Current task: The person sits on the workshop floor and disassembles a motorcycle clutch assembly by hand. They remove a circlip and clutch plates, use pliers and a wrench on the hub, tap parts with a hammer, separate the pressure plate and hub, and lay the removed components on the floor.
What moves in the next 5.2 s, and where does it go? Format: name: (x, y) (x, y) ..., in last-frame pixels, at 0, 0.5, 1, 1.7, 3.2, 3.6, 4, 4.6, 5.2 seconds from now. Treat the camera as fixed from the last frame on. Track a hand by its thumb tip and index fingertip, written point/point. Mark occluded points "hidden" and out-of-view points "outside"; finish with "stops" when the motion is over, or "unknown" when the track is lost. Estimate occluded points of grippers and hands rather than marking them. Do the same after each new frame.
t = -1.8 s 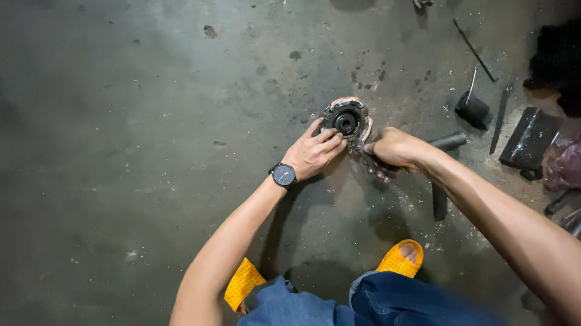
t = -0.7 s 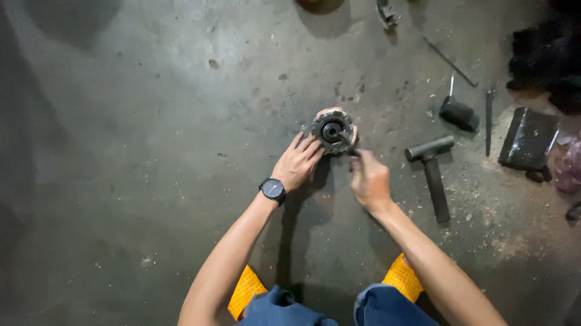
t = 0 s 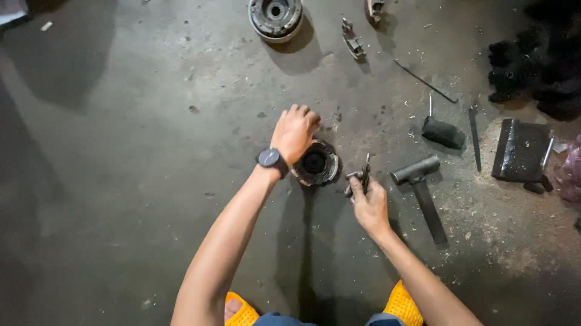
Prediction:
metal pliers: (364, 176) (355, 167) (326, 175) (320, 180) (361, 182) (352, 190) (334, 194) (334, 189) (339, 190)
left hand: (315, 127)/(316, 122) (329, 119)/(328, 103) (299, 147)/(299, 142) (305, 173)/(302, 167) (306, 167)/(321, 141) (310, 170)/(312, 173) (314, 167)/(315, 166) (313, 167)/(315, 166) (270, 168)/(268, 163)
right hand: (352, 179)/(350, 186) (347, 170)/(346, 180) (322, 171)/(328, 182) (317, 186)/(326, 193) (352, 188)/(360, 198) (348, 198)/(340, 202) (332, 204)/(334, 210) (325, 198)/(337, 204) (334, 196)/(343, 202)

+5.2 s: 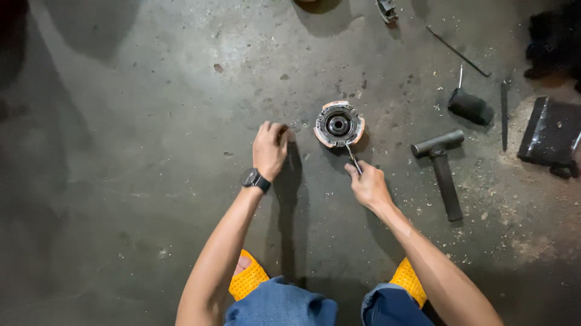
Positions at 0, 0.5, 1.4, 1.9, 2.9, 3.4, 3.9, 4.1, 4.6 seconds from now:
metal pliers: (354, 160) (355, 161) (352, 162) (353, 160) (360, 166) (359, 165) (357, 164) (359, 167) (346, 142)
left hand: (286, 133)/(284, 127) (289, 123)/(289, 120) (340, 135)/(339, 131) (337, 147)/(339, 136) (326, 160)/(336, 148) (326, 161)/(337, 147) (326, 163)/(337, 150) (321, 160)/(331, 145) (313, 153)/(321, 141)
right hand: (348, 166)/(357, 173) (349, 167)/(356, 172) (348, 165)/(352, 169) (347, 163)/(352, 166) (358, 153)/(365, 168) (354, 155)/(356, 167) (353, 156)/(359, 169) (358, 158)/(372, 165) (347, 155)/(349, 150)

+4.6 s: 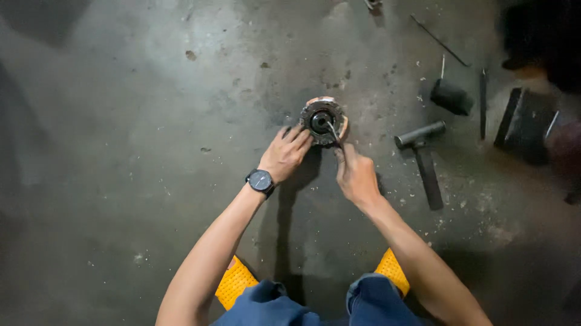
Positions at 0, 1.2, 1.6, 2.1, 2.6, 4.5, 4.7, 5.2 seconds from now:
clutch shoe assembly with copper-coloured pads: (323, 121) (316, 120) (322, 120) (323, 126) (397, 147) outside stops
metal pliers: (337, 138) (349, 137) (343, 132) (351, 140) (367, 171) hidden hidden hidden
left hand: (303, 151)/(310, 137) (332, 138)/(302, 95) (314, 153)/(312, 95) (325, 153)/(319, 103) (374, 177)/(413, 115) outside outside outside
right hand: (338, 151)/(340, 145) (350, 145)/(354, 151) (349, 140)/(348, 135) (349, 149)/(356, 141) (383, 157)/(371, 159) (420, 1)/(455, 4) (417, 4)/(442, 13) (410, 19)/(436, 24)

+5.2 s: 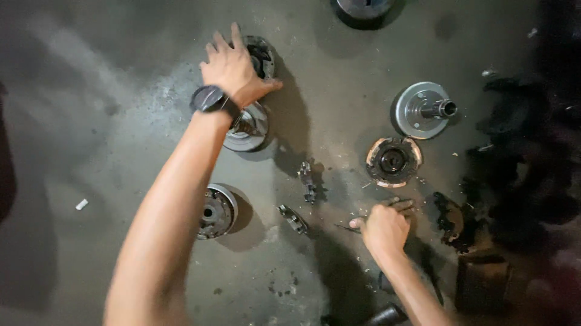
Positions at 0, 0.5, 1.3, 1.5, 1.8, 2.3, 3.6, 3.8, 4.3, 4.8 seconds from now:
dark grey clutch assembly: (252, 62) (308, 164) outside outside outside outside outside outside outside outside
screwdriver with thick black handle: (398, 286) (398, 286) (398, 286) (398, 297) (398, 283) outside outside outside outside outside
left hand: (279, 81)/(234, 24) (319, 197)/(309, 154) outside outside outside outside outside outside outside outside
right hand: (351, 224)/(376, 224) (350, 249)/(371, 249) outside (398, 324)/(399, 296) (390, 319)/(399, 298) outside outside outside outside outside

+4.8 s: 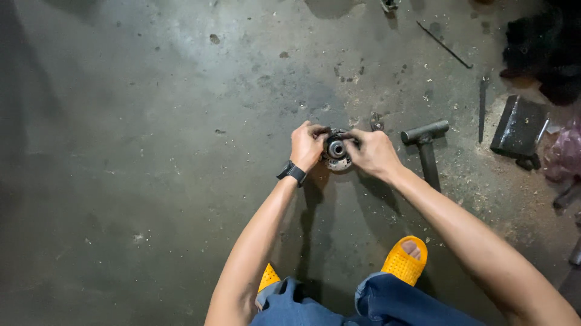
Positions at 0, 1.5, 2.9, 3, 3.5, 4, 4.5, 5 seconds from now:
dark grey clutch assembly: (337, 150) (334, 151) (334, 147) (335, 147) (336, 142) (337, 139) stops
screwdriver with thick black handle: (354, 139) (360, 143) (357, 144) (358, 144) (368, 163) (368, 166) (383, 161) (389, 157)
left hand: (326, 134)/(326, 127) (324, 132)/(323, 128) (333, 168)/(324, 127) (331, 162)/(325, 125) (337, 171)/(328, 119) (341, 168)/(339, 135) (343, 160)/(343, 149) (346, 156)/(341, 152)
right hand: (347, 143)/(345, 133) (352, 144)/(353, 139) (351, 145)/(351, 136) (352, 145)/(351, 136) (361, 165)/(360, 153) (359, 168)/(357, 155) (362, 171)/(354, 155) (372, 174)/(354, 156)

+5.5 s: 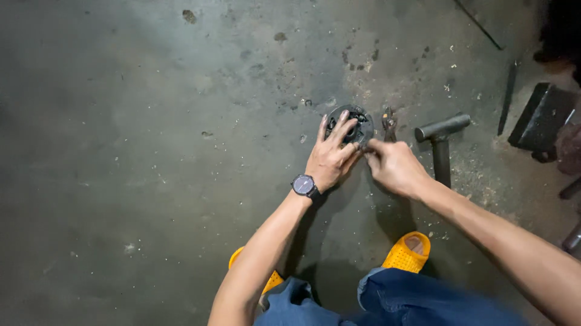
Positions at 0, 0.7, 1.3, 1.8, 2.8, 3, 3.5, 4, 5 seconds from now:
dark grey clutch assembly: (350, 128) (339, 127) (338, 132) (332, 131) (340, 128) stops
screwdriver with thick black handle: (374, 152) (391, 158) (382, 130) (393, 135) (365, 164) (361, 160) (364, 156) (365, 169) (423, 87)
left hand: (358, 154)/(353, 148) (336, 153)/(343, 145) (288, 111)/(293, 94) (342, 142)/(321, 95) (342, 154)/(336, 131) (339, 153)/(336, 140) (346, 154)/(342, 147) (334, 154)/(341, 145) (331, 145)/(312, 99)
right hand: (369, 158)/(367, 147) (383, 151)/(379, 142) (373, 136)/(376, 121) (382, 141)/(387, 124) (362, 170)/(360, 156) (363, 171)/(353, 152) (359, 159)/(354, 149) (359, 151)/(356, 152) (417, 156)/(439, 152)

